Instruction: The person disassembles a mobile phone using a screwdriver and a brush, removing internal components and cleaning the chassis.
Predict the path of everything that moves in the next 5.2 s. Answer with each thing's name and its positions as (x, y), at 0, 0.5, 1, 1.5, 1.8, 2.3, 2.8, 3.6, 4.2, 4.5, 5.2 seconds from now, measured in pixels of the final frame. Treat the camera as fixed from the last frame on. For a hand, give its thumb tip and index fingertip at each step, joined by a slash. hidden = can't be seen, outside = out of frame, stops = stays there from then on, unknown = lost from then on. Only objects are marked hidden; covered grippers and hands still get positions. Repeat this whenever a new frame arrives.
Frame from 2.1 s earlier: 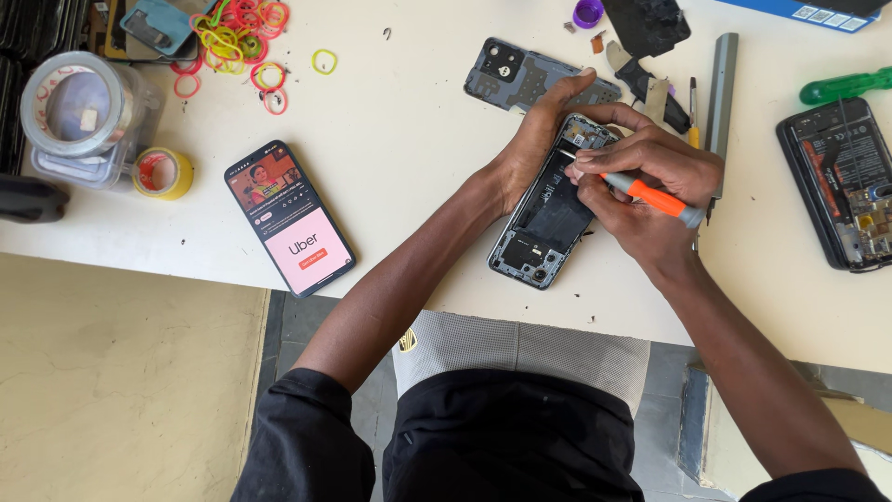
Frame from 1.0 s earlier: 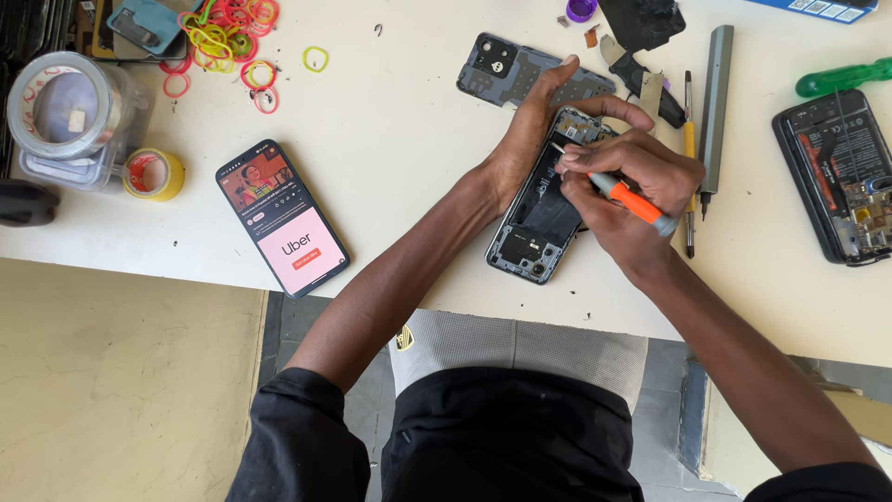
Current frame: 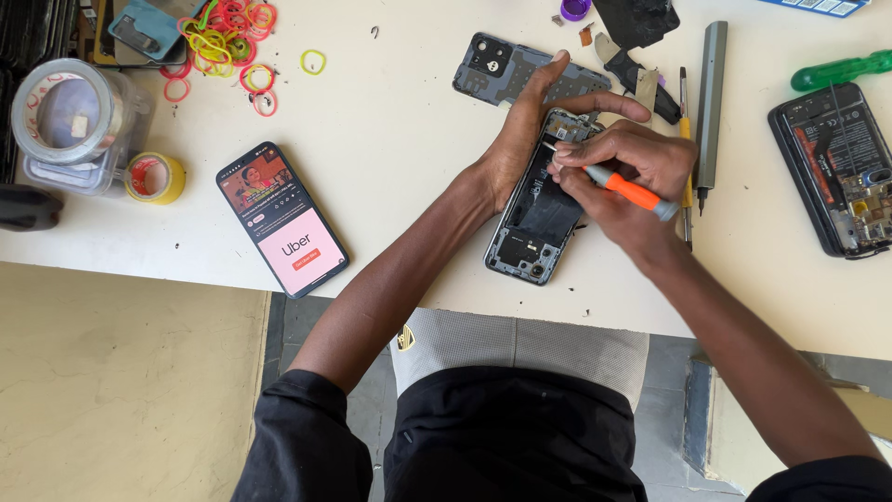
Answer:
orange and grey screwdriver: (620, 185) (620, 181) (618, 180) (626, 180) (625, 182) (620, 183) (630, 185) (633, 171) (636, 176) (647, 163) (658, 148)
right hand: (560, 161)/(569, 159) (559, 157)/(569, 153) (557, 159)/(567, 155) (561, 156)/(574, 153) (562, 165)/(573, 160) (560, 158)/(569, 157) (564, 169)/(574, 165) (566, 158)/(576, 154) (569, 171)/(577, 161) (579, 155)/(582, 148) (590, 147)/(596, 136)

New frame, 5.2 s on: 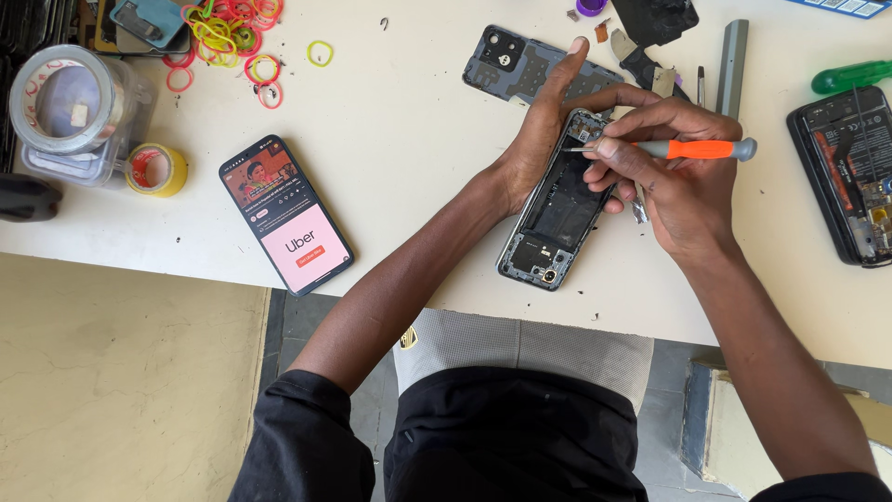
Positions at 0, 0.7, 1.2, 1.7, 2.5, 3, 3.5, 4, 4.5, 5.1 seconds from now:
opened phone chassis: (559, 201) (559, 201) (562, 200) (577, 198) (591, 204) (594, 207) (590, 205) (580, 206) (567, 210) (564, 210)
orange and grey screwdriver: (675, 149) (681, 144) (713, 141) (750, 134) (697, 149) (754, 99) (729, 95) (746, 88) (647, 192) (639, 190)
left hand: (572, 50)/(655, 109) (574, 49)/(656, 105) (572, 45)/(661, 105) (619, 105)/(646, 90) (631, 118)/(626, 127) (637, 121)/(629, 130) (632, 121)/(622, 134) (600, 62)/(640, 105) (539, 43)/(665, 91) (532, 47)/(663, 95)
right hand: (604, 147)/(610, 135) (621, 140)/(625, 134) (647, 128)/(654, 127) (687, 96)/(699, 91) (661, 121)/(688, 125) (691, 114)/(740, 99) (685, 93)/(702, 89) (694, 90)/(720, 79) (592, 158)/(612, 150) (588, 158)/(607, 165)

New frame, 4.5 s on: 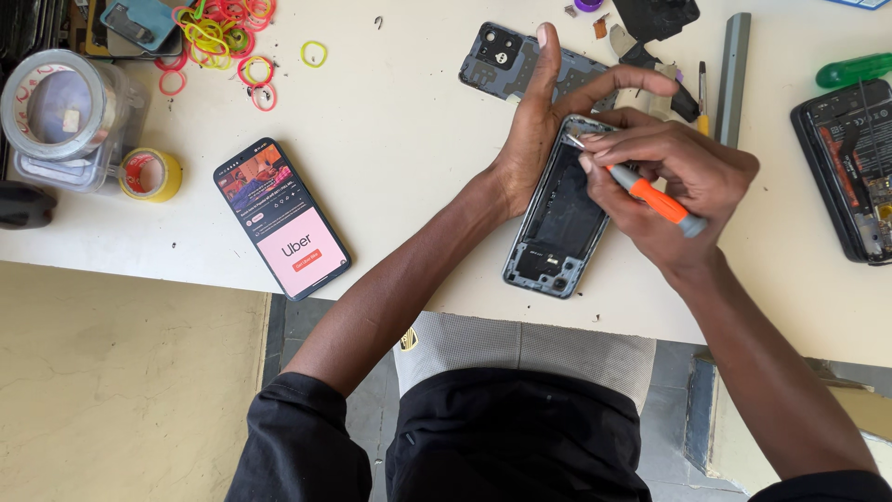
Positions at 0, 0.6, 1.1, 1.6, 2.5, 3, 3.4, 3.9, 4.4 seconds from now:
orange and grey screwdriver: (643, 190) (635, 188) (623, 204) (641, 186) (618, 203) (640, 187) (643, 182) (632, 192) (642, 177)
right hand: (587, 156)/(607, 148) (583, 156)/(602, 162) (573, 162)/(588, 170) (582, 166)/(604, 166) (574, 162)/(588, 168) (581, 155)/(600, 163) (581, 153)/(603, 164) (577, 154)/(595, 161) (582, 151)/(604, 167)

